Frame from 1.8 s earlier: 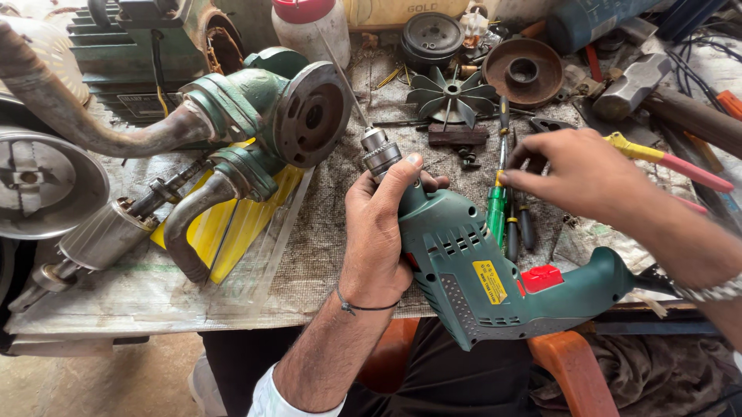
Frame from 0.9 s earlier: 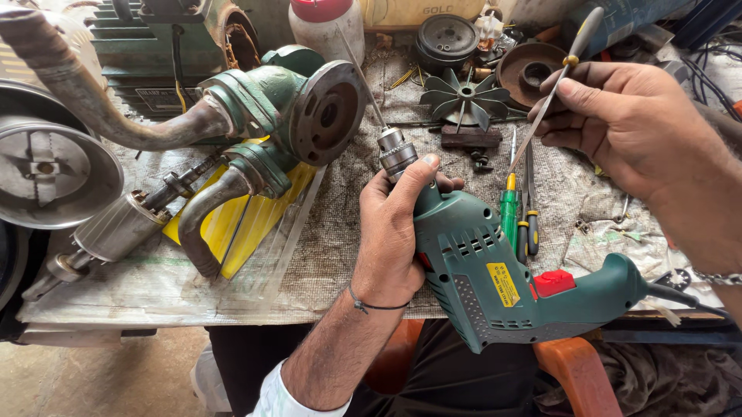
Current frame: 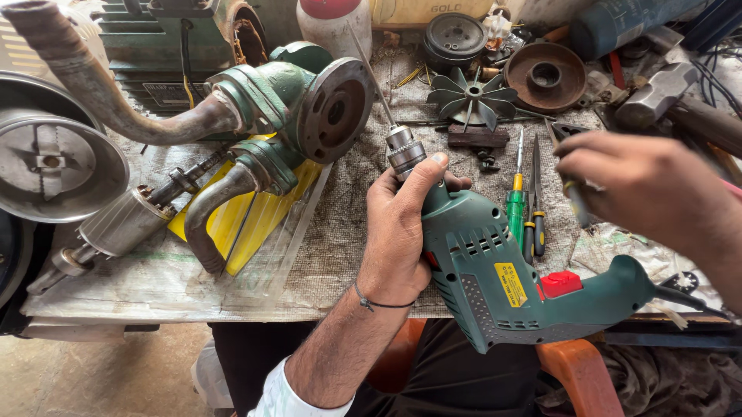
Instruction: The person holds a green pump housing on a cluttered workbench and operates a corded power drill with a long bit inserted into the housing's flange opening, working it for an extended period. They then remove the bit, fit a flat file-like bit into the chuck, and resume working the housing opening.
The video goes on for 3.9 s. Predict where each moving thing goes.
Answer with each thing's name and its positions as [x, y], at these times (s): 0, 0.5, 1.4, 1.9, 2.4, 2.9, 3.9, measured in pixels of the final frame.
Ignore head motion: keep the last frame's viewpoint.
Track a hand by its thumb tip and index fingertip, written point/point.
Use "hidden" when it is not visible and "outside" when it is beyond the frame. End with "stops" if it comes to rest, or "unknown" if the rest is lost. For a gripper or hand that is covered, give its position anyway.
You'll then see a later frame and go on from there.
green corded power drill: [504, 276] [498, 275] [489, 274] [487, 276] [482, 277] [476, 276] [459, 274]
needle file with black and yellow handle: [568, 183] [547, 202] stops
pliers with red and yellow handles: [568, 133] [621, 157] [651, 204] [639, 214] stops
hammer with wooden handle: [686, 112] [686, 112] [686, 112] [691, 113] [696, 150] outside [696, 122]
long thin metal bit: [371, 76] [368, 75] [361, 80] [357, 80] [353, 82] [348, 79] [339, 74]
left hand: [439, 160]/[441, 171] [435, 160]/[437, 171] [422, 163]/[426, 175] [418, 163]/[421, 173] [414, 164]/[421, 179] [405, 163]/[414, 180] [392, 161]/[397, 172]
right hand: [571, 185]/[566, 165] [598, 168]/[608, 132] [638, 232]/[638, 173] [670, 141]/[712, 116] [666, 183]/[704, 169] [730, 140]/outside [666, 170]/[667, 123]

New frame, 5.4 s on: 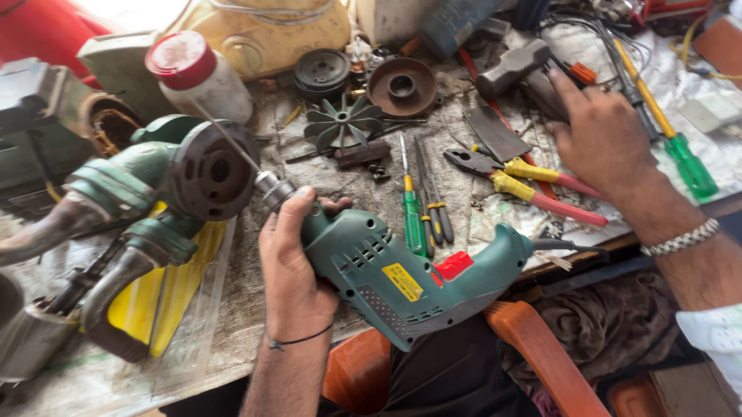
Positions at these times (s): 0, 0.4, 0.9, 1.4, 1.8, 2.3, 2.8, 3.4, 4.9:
green corded power drill: [397, 275] [406, 273] [416, 278] [419, 280] [419, 281] [421, 281] [421, 282] [429, 281] [422, 257]
rusty round metal dish: [401, 87] [401, 87] [396, 87] [439, 96] [483, 67] [424, 91] [412, 90] stops
long thin metal bit: [226, 137] [236, 135] [244, 136] [247, 138] [248, 139] [251, 140] [246, 138] [265, 137] [314, 137]
flat file bit: [306, 155] [306, 155] [306, 155] [306, 155] [306, 155] [306, 155] [306, 155] [308, 115] [440, 227]
left hand: [304, 193]/[319, 204] [314, 191]/[328, 202] [331, 199]/[341, 209] [334, 201]/[345, 211] [336, 203]/[349, 212] [340, 203]/[351, 211] [337, 200]/[348, 208] [355, 198]/[361, 199] [428, 263]/[422, 255]
right hand: [548, 127]/[556, 68] [476, 133]/[463, 78] [388, 140]/[384, 19] [431, 127]/[477, 37] [474, 86]/[538, 0] [415, 133]/[430, 60] [312, 154]/[300, 136] [335, 108]/[338, 92] [495, 247]/[467, 221]

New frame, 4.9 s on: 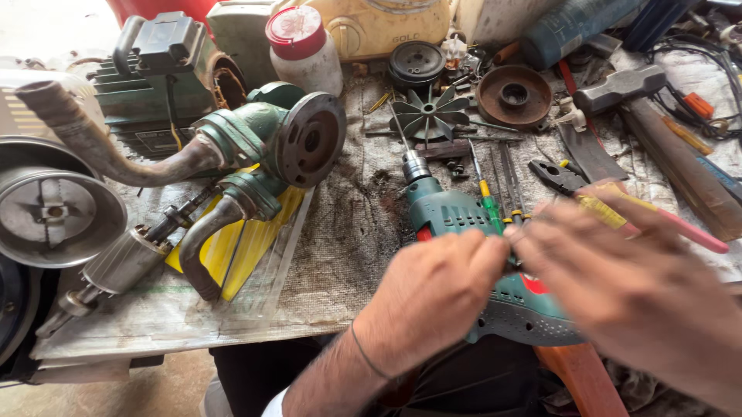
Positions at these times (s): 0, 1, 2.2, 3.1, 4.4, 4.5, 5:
green corded power drill: [470, 237] [470, 237] [470, 237] [495, 269] [503, 316] [497, 328] [525, 309]
long thin metal bit: [399, 125] [399, 125] [399, 125] [404, 127] [439, 41] [455, 100] [479, 29]
flat file bit: [512, 235] [540, 227] [504, 126] [381, 163] [379, 241] stops
left hand: [488, 269]/[483, 261] [418, 283]/[424, 256] [402, 208]/[414, 185] [409, 189]/[416, 174] [505, 185]/[496, 187] [518, 219]/[499, 223] [561, 214]/[528, 213]
right hand: [565, 267]/[542, 235] [587, 242]/[585, 221] [487, 119]/[489, 122] [429, 213]/[449, 172] [509, 311]/[530, 267] [495, 316]/[514, 282] [521, 320]/[533, 248]

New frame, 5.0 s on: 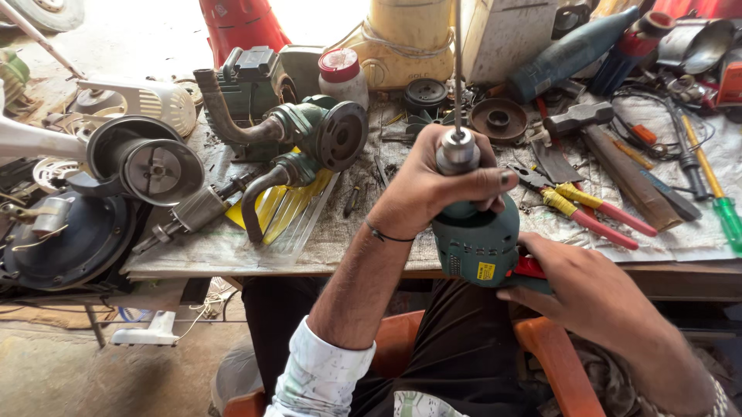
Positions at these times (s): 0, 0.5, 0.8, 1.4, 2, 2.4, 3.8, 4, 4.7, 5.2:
green corded power drill: [478, 237] [479, 222] [470, 232] [474, 251] [484, 296] [503, 303] [503, 317] [501, 316] [487, 316] [486, 304]
long thin metal bit: [458, 64] [469, 58] [443, 67] [440, 82] [506, 107] hidden [480, 152] stops
flat file bit: [381, 171] [381, 171] [381, 171] [381, 171] [381, 171] [381, 171] [481, 201] [476, 212] [473, 219] [424, 140]
left hand: [506, 179]/[489, 184] [513, 151]/[493, 165] [493, 147]/[482, 151] [482, 160]/[475, 163] [517, 251]/[500, 256] [528, 291]/[508, 299] [517, 297]/[514, 294] [514, 298]/[511, 296] [507, 289]/[497, 291] [485, 223]/[478, 232]
right hand: [500, 301]/[513, 242] [505, 288]/[525, 237] [509, 310]/[517, 251] [510, 196]/[504, 183] [500, 121]/[505, 117] [488, 161]/[501, 146] [497, 274]/[488, 253] [489, 280]/[479, 261] [509, 313]/[503, 232] [542, 346]/[543, 305]

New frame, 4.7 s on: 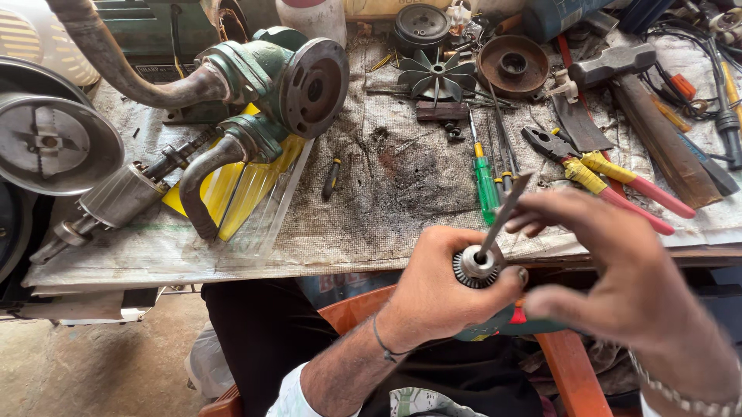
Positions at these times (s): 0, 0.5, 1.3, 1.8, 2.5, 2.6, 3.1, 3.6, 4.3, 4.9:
green corded power drill: [493, 307] [489, 289] [507, 322] [503, 337] [474, 312] [470, 311] [464, 313] [467, 311] [470, 306] [480, 304]
flat file bit: [502, 215] [432, 98] [562, 285] [563, 338] [507, 243] [485, 213] [454, 168] [462, 163] [452, 146] [443, 136]
left hand: [520, 281]/[505, 279] [502, 208]/[492, 218] [536, 357]/[519, 345] [529, 372]/[502, 360] [508, 322]/[484, 319] [506, 303]/[478, 302] [496, 274]/[476, 270] [503, 265]/[482, 271] [501, 253]/[478, 257] [500, 243]/[484, 255]
right hand: [523, 311]/[519, 214] [537, 319]/[543, 281] [511, 341]/[507, 316] [503, 336]/[504, 318] [510, 331]/[504, 286] [506, 334]/[507, 282] [493, 329]/[506, 286] [495, 325]/[508, 281] [498, 328]/[511, 292] [510, 321]/[522, 287]

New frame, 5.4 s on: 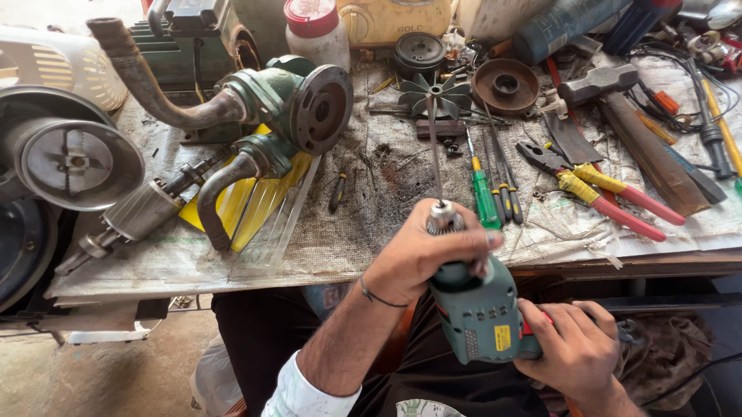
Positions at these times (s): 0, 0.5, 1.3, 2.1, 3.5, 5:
green corded power drill: [479, 310] [493, 321] [492, 321] [498, 315] [504, 226] [523, 211]
flat file bit: [435, 148] [432, 152] [440, 152] [415, 147] [362, 127] [371, 114]
left hand: [488, 243]/[479, 249] [492, 239]/[487, 253] [497, 248]/[480, 259] [483, 217]/[470, 232] [445, 169]/[443, 171] [467, 182]/[454, 160]
right hand: [520, 335]/[522, 300] [528, 347]/[531, 308] [528, 346]/[530, 311] [536, 356]/[536, 308] [568, 260]/[558, 200] [574, 249]/[571, 189]

